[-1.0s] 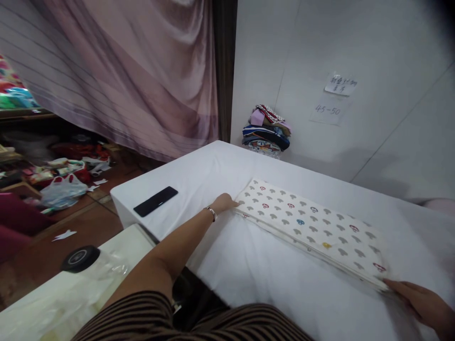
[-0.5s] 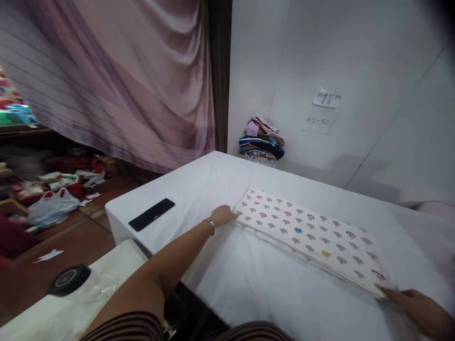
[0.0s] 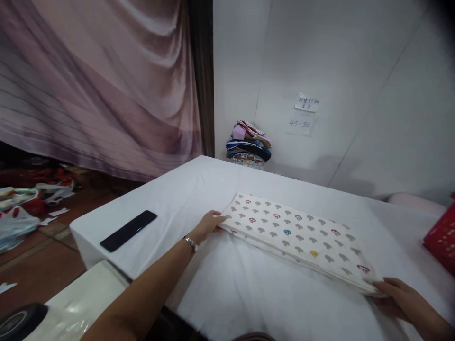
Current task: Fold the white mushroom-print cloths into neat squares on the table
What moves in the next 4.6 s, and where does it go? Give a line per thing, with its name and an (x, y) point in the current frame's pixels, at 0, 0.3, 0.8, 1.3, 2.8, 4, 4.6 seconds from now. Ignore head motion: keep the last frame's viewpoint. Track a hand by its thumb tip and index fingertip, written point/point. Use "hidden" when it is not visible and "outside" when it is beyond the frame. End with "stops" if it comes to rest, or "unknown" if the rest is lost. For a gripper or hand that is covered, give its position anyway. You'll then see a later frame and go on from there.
white mushroom-print cloth: (293, 235) (301, 241) (311, 165) (290, 215) stops
left hand: (227, 216)/(222, 215) (228, 200)/(225, 193) (244, 137)/(243, 133) (233, 209)/(228, 204) (264, 226)/(272, 224) (263, 231)/(271, 229) (257, 206)/(253, 197)
right hand: (371, 281)/(377, 276) (402, 278)/(403, 269) (417, 176)/(418, 170) (369, 255)/(373, 248) (323, 250)/(308, 235) (295, 220)/(293, 212) (283, 212)/(283, 205)

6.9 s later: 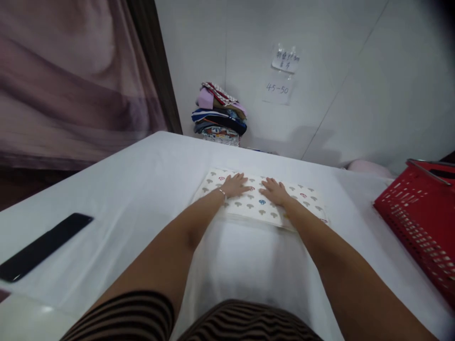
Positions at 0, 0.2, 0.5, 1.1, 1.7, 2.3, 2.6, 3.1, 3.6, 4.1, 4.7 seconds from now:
left hand: (251, 189)/(248, 180) (240, 193)/(238, 184) (227, 217)/(230, 211) (205, 215)/(210, 210) (193, 218)/(200, 213) (192, 216)/(200, 207) (211, 218)/(220, 205) (274, 226)/(278, 221) (295, 228)/(292, 229) stops
right hand: (260, 190)/(262, 183) (267, 202)/(266, 192) (280, 229)/(273, 220) (286, 230)/(273, 218) (288, 232)/(275, 219) (299, 231)/(284, 219) (331, 237)/(323, 224) (326, 242)/(313, 227) (318, 235)/(314, 234) stops

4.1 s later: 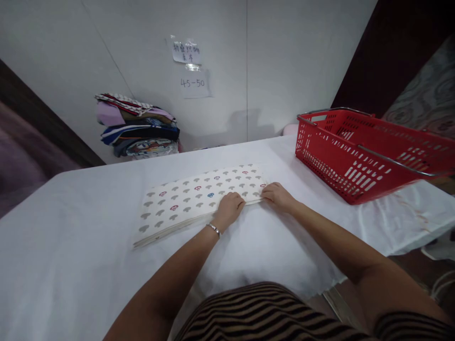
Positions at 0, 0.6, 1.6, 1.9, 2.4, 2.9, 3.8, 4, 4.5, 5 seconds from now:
left hand: (243, 202)/(244, 206) (244, 203)/(245, 204) (245, 206)/(245, 205) (244, 202)/(244, 203) (243, 202)/(244, 203) (243, 203)/(243, 205) (245, 203)/(244, 199) (244, 202)/(244, 197) (240, 197)/(242, 194) (240, 201)/(244, 198)
right hand: (264, 198)/(260, 199) (262, 197)/(259, 199) (264, 200)/(259, 200) (263, 197)/(259, 199) (262, 196)/(261, 200) (264, 201)/(259, 200) (262, 193)/(261, 196) (262, 194)/(260, 196) (262, 189)/(259, 189) (260, 195)/(257, 196)

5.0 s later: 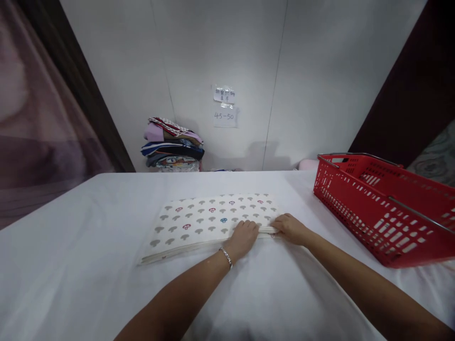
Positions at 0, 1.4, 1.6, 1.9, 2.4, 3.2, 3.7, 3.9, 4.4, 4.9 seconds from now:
left hand: (253, 232)/(258, 230) (253, 224)/(254, 226) (253, 227)/(254, 230) (254, 226)/(255, 229) (254, 230)/(256, 231) (235, 233)/(240, 232) (220, 236)/(225, 237) (217, 239)/(222, 241) (210, 242)/(215, 241) (197, 246)/(203, 244)

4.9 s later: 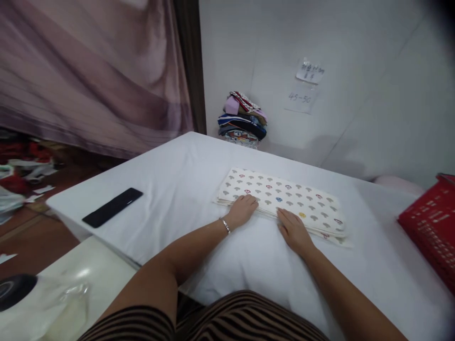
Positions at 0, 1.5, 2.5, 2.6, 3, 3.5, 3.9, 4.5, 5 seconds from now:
white mushroom-print cloth: (281, 199) (281, 199) (275, 197) (274, 197) (271, 194) (272, 195) (275, 208) (280, 218) (276, 217)
left hand: (253, 207)/(256, 208) (214, 200)/(214, 205) (217, 193)/(215, 197) (219, 192)/(215, 198) (222, 189)/(218, 192) (221, 190)/(218, 188) (217, 197)/(215, 196) (227, 177)/(222, 179) (235, 175)/(229, 179)
right hand: (280, 224)/(275, 211) (222, 202)/(222, 202) (220, 204)/(216, 200) (223, 204)/(217, 201) (312, 217)/(308, 212) (334, 221)/(340, 229) (349, 248)/(354, 244) unknown

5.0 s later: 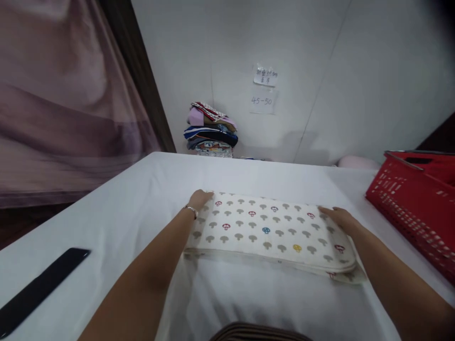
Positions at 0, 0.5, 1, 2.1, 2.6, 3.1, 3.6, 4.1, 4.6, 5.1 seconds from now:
white mushroom-print cloth: (264, 229) (265, 227) (268, 231) (268, 231) (268, 231) (268, 231) (268, 231) (272, 234) stops
left hand: (212, 194)/(207, 199) (218, 191)/(211, 188) (235, 198)/(230, 189) (221, 212)/(220, 200) (209, 216)/(210, 207) (189, 241)/(194, 236) (192, 239)/(186, 251) (193, 242)/(188, 250) (191, 237)/(189, 239) (191, 241)/(187, 247)
right hand: (320, 207)/(331, 210) (321, 206)/(330, 207) (290, 212)/(291, 198) (323, 234)/(326, 223) (308, 248)/(303, 232) (260, 267)/(254, 247) (250, 268)/(242, 250) (250, 268)/(242, 252) (252, 266)/(244, 251) (261, 265)/(253, 251)

